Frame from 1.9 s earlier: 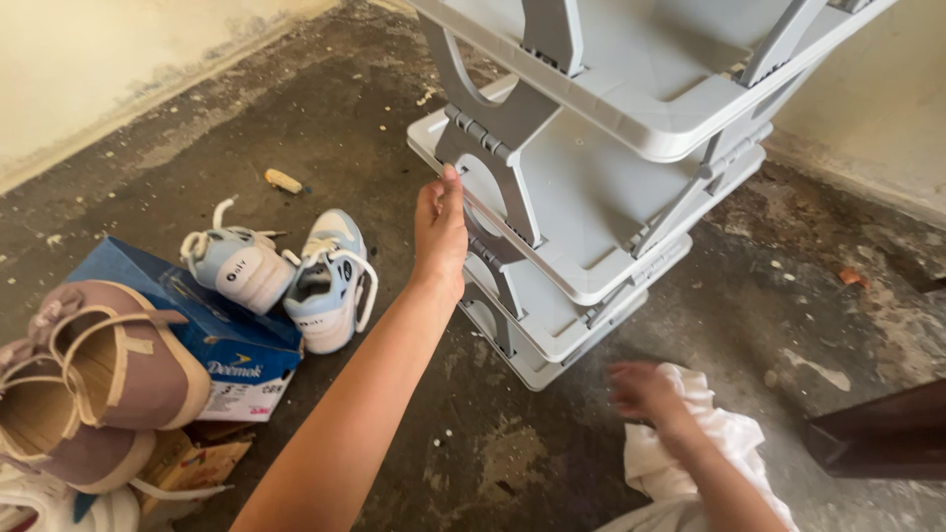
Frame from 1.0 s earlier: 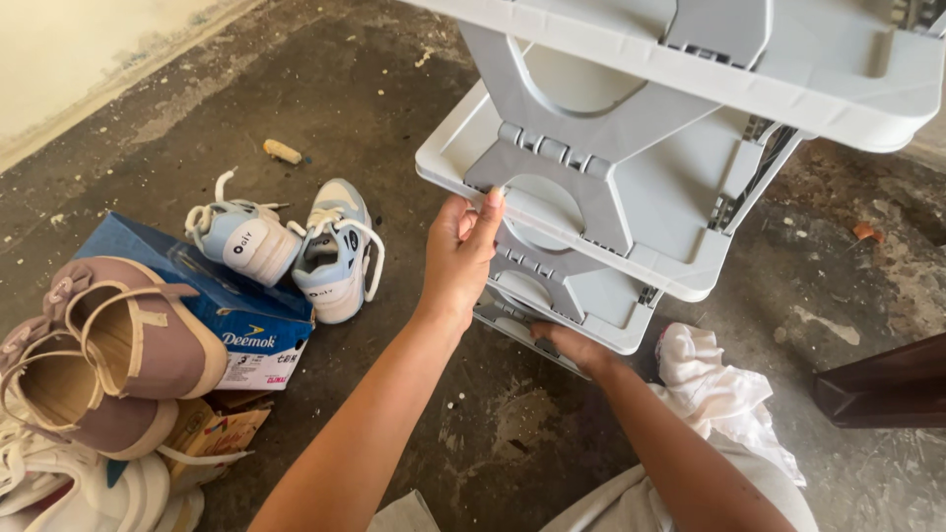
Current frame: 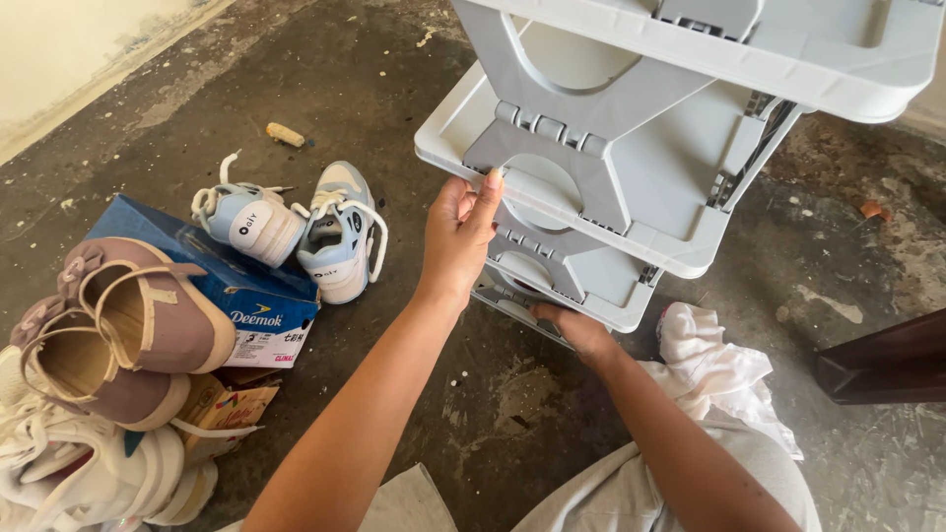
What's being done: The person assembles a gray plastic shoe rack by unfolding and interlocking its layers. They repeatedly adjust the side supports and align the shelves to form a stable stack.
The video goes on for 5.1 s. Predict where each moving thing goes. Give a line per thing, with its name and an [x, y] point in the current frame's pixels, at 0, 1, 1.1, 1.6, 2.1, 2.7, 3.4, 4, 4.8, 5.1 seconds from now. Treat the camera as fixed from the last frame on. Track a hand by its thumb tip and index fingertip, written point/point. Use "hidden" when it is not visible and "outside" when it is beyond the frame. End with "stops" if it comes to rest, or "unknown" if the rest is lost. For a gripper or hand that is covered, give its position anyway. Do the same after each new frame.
gray plastic shoe rack: [606, 148] [604, 147] [605, 151] [611, 156] [603, 131] [585, 128] [586, 131] [585, 134] [584, 131] [590, 136]
left hand: [496, 178]/[497, 192] [502, 228]/[498, 210] [499, 239]/[490, 215] [515, 285]/[512, 276] [533, 279]/[531, 278] [517, 275]/[517, 285] [507, 273]/[516, 283] [512, 277]/[522, 299] [511, 273]/[531, 285] [515, 274]/[524, 299]
right hand: [534, 312]/[534, 297] [531, 316]/[536, 298] [531, 316]/[536, 300] [560, 312]/[567, 299] [596, 288]/[589, 283] [598, 283]/[587, 303] [596, 284]/[578, 294] [586, 289]/[580, 302] [583, 287]/[575, 302] [584, 290]/[581, 311]

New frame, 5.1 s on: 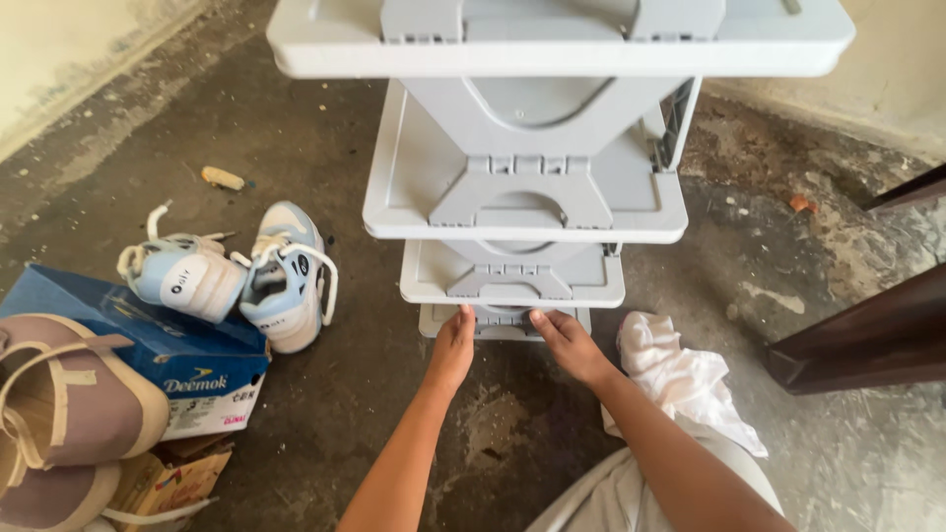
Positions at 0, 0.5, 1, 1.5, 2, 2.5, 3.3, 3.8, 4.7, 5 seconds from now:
gray plastic shoe rack: [525, 163] [511, 155] [471, 155] [487, 163] [488, 154] [487, 161] [485, 165] [485, 166] [485, 132] [456, 125]
left hand: [467, 303]/[479, 326] [460, 306]/[482, 316] [402, 283]/[398, 269] [356, 219]/[372, 219] [502, 302]/[498, 291] [504, 301]/[499, 287] [497, 303]/[495, 297] [482, 309]/[488, 304] [425, 311]/[443, 314] [355, 246]/[367, 255]
right hand: [535, 312]/[536, 332] [530, 314]/[537, 332] [488, 332]/[487, 338] [428, 350]/[431, 331] [549, 280]/[537, 272] [548, 279]/[532, 277] [551, 274]/[531, 279] [551, 276]/[531, 279] [607, 214]/[592, 217] [552, 274]/[538, 277]

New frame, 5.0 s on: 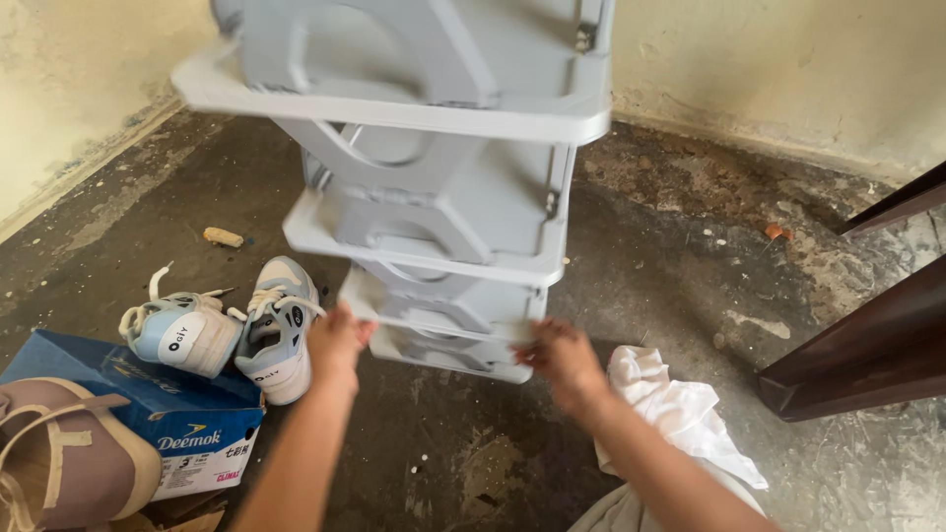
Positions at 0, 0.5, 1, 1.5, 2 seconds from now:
gray plastic shoe rack: [436, 185] [434, 192] [440, 195] [444, 213] [447, 210]
left hand: [346, 302]/[358, 310] [439, 404]/[431, 395] [490, 340]/[489, 338] [438, 366]/[441, 364] [445, 366]/[447, 361]
right hand: [536, 323]/[523, 325] [530, 343]/[518, 348] [532, 294]/[522, 289] [509, 341]/[496, 354] [509, 341]/[493, 349]

